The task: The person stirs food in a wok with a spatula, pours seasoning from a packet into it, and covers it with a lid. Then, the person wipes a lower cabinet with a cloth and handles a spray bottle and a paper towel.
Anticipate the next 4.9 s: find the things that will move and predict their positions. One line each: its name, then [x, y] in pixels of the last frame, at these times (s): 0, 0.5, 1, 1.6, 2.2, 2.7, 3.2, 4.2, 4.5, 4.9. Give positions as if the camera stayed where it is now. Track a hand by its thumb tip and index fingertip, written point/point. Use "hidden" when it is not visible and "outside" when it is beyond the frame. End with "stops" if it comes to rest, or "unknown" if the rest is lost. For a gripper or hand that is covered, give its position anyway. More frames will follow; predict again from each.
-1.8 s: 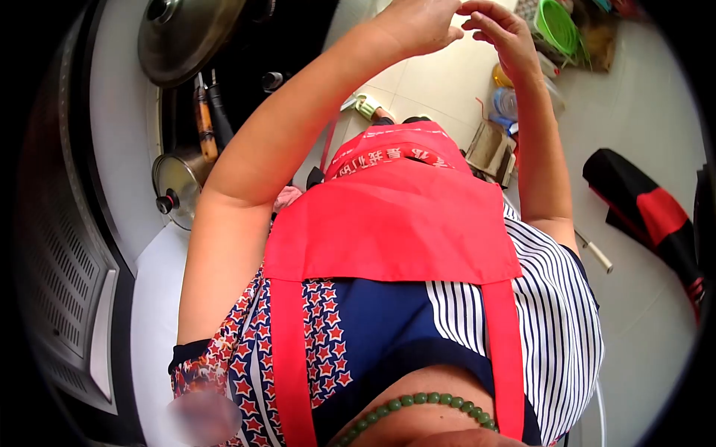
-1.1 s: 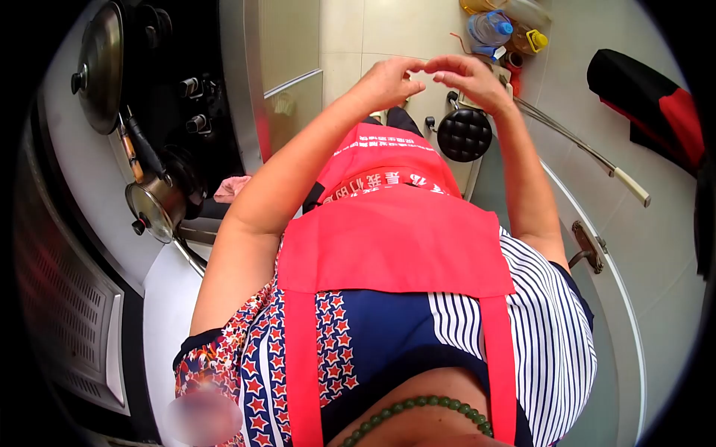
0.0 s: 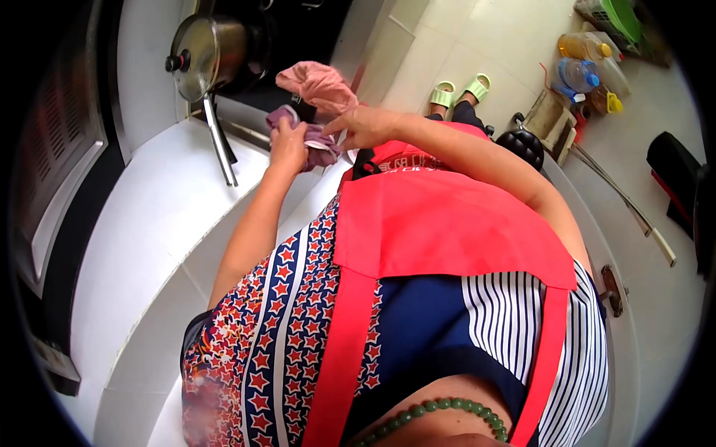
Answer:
purple cloth with white trim: [307, 137] [428, 56] [590, 89] [567, 97] [485, 119] [527, 47] hidden hidden hidden hidden
left hand: [303, 146]/[305, 127] [405, 29]/[412, 13] [564, 1]/[575, 10] [533, 47]/[545, 54] [464, 88]/[478, 89] [495, 20]/[513, 30] unknown
right hand: [343, 148]/[324, 134] [457, 75]/[445, 46] [650, 84]/[641, 68] [612, 105]/[602, 94] [504, 100]/[499, 100] [548, 37]/[543, 37] unknown

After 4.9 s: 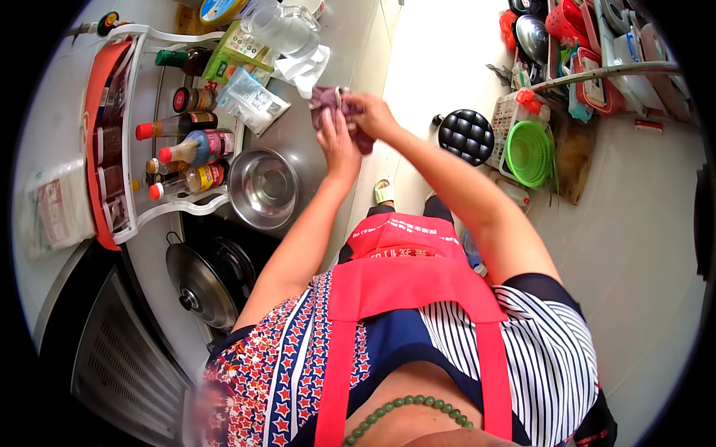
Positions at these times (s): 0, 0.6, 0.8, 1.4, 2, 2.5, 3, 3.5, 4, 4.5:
purple cloth with white trim: [339, 114] [363, 57] [369, 59] outside outside outside outside outside outside outside
left hand: [350, 134]/[340, 110] [363, 95]/[351, 72] [366, 61]/[358, 40] outside outside outside outside outside outside outside
right hand: [346, 119]/[344, 98] [360, 82]/[349, 68] [368, 49]/[357, 36] outside outside outside outside outside outside outside

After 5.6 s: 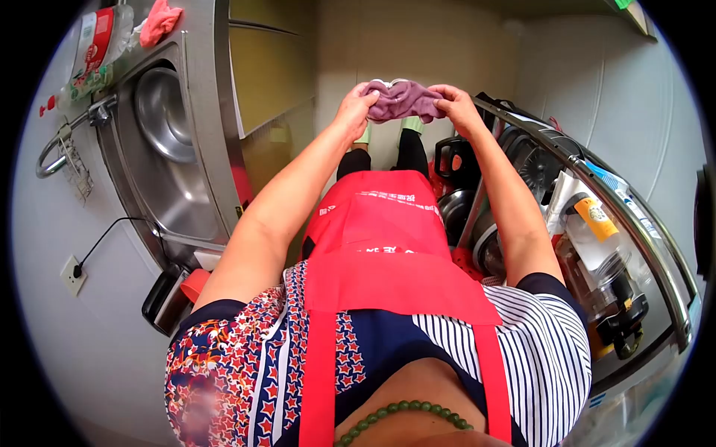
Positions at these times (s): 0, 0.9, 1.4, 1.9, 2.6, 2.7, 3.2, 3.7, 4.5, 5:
purple cloth with white trim: [401, 101] [388, 53] [392, 50] [390, 48] [379, 30] [378, 40] outside [424, 6] outside outside
left hand: [376, 91]/[380, 85] [380, 58]/[380, 49] [399, 70]/[404, 60] [377, 48]/[381, 44] [369, 47]/[372, 46] [369, 54]/[372, 54] [389, 14]/[396, 7] [416, 29]/[424, 20] [374, 25]/[375, 6] [372, 16]/[376, 6]
right hand: [435, 101]/[427, 90] [422, 78]/[421, 74] [406, 72]/[405, 65] [401, 49]/[398, 44] [389, 37]/[386, 36] [388, 44]/[385, 43] [415, 17]/[416, 12] [423, 23]/[426, 12] outside outside

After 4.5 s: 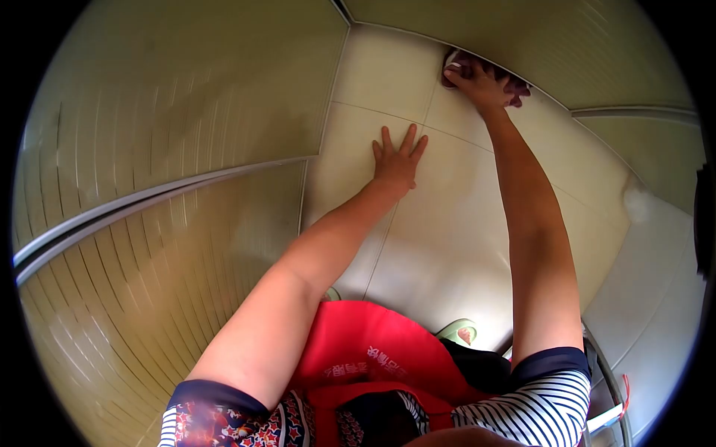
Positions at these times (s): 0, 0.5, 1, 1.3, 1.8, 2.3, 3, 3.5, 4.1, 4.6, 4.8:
purple cloth with white trim: [484, 76] [388, 46] [359, 82] [349, 146] [368, 141] [442, 100] [582, 204] [533, 247] [500, 250] stops
small clear plastic bag: [637, 202] [637, 202] [637, 202] [637, 202] [637, 202] [637, 202] [637, 202] [637, 202] [637, 202] [602, 331] [589, 360]
left hand: [411, 184]/[425, 138] [414, 161]/[427, 137] [421, 158]/[416, 134] [406, 235]/[415, 216] [401, 235]/[397, 229] [405, 225]/[419, 175] [406, 227]/[423, 179] [435, 218]/[437, 177] [478, 280]/[501, 257] stops
right hand: [446, 76]/[473, 55] [351, 55]/[368, 28] [332, 125]/[333, 102] [341, 196]/[323, 173] [363, 166]/[355, 149] [439, 111]/[444, 90] [580, 199]/[588, 194] [503, 261]/[522, 243] [588, 251]/[608, 234] [594, 296]/[594, 298] [585, 336]/[586, 339]

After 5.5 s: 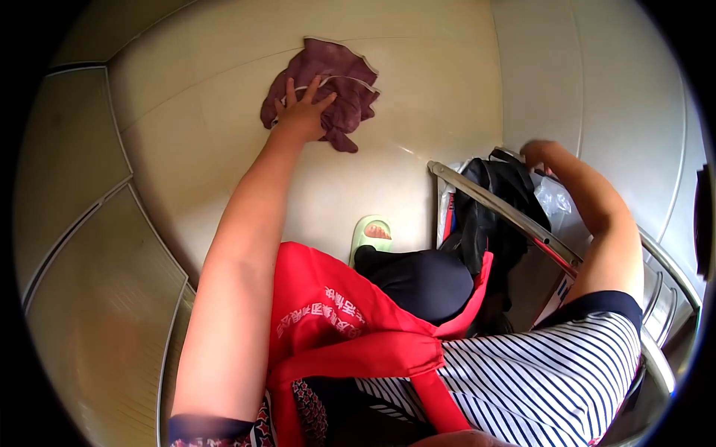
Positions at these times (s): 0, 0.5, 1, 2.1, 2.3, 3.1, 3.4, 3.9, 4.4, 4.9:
purple cloth with white trim: [323, 93] [323, 84] [406, 8] [475, 55] [479, 95] [364, 144] [452, 80] [396, 60] [336, 136] [499, 100]
left hand: [320, 133]/[333, 96] [261, 95]/[250, 74] [328, 93]/[295, 47] [328, 95]/[291, 48] [327, 95]/[292, 47] [270, 142]/[260, 99] [267, 161]/[258, 112] [265, 159]/[261, 107] stops
right hand: [532, 174]/[535, 168] [292, 134]/[280, 99] [392, 14]/outside [468, 44]/[492, 48] [475, 80]/[496, 95] [367, 135]/[364, 109] [479, 71]/[492, 63] [396, 67]/[397, 45] [346, 125]/[335, 97] [489, 99]/[497, 89]

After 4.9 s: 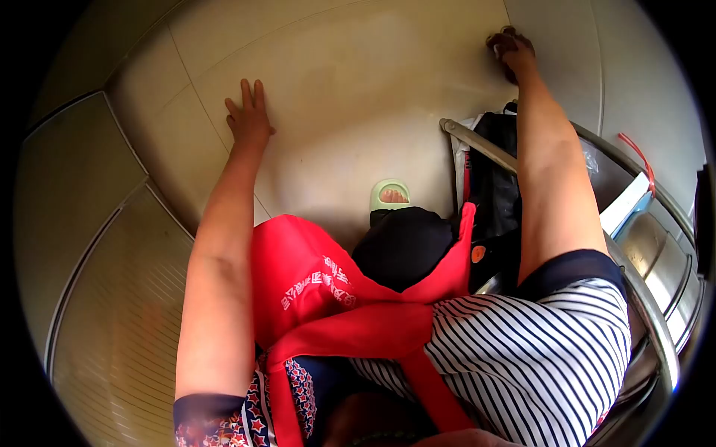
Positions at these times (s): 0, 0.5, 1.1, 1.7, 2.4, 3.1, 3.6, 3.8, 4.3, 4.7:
purple cloth with white trim: [510, 51] [486, 87] [382, 103] [396, 55] [273, 29] [289, 140] [370, 29] [351, 25] outside outside
left hand: [268, 130]/[259, 81] [266, 129]/[259, 81] [284, 128]/[283, 86] [397, 91]/[387, 60] [244, 131]/[212, 96] [234, 127]/[215, 96] [289, 107]/[275, 64] [291, 111]/[276, 63] [292, 112]/[277, 61] [288, 106]/[273, 56]
right hand: [500, 51]/[507, 40] [465, 83]/[481, 85] [372, 140]/[372, 120] [415, 83]/[443, 65] [273, 29]/[252, 15] [299, 137]/[280, 143] [378, 38]/[394, 10] [361, 32]/[361, 6] outside outside

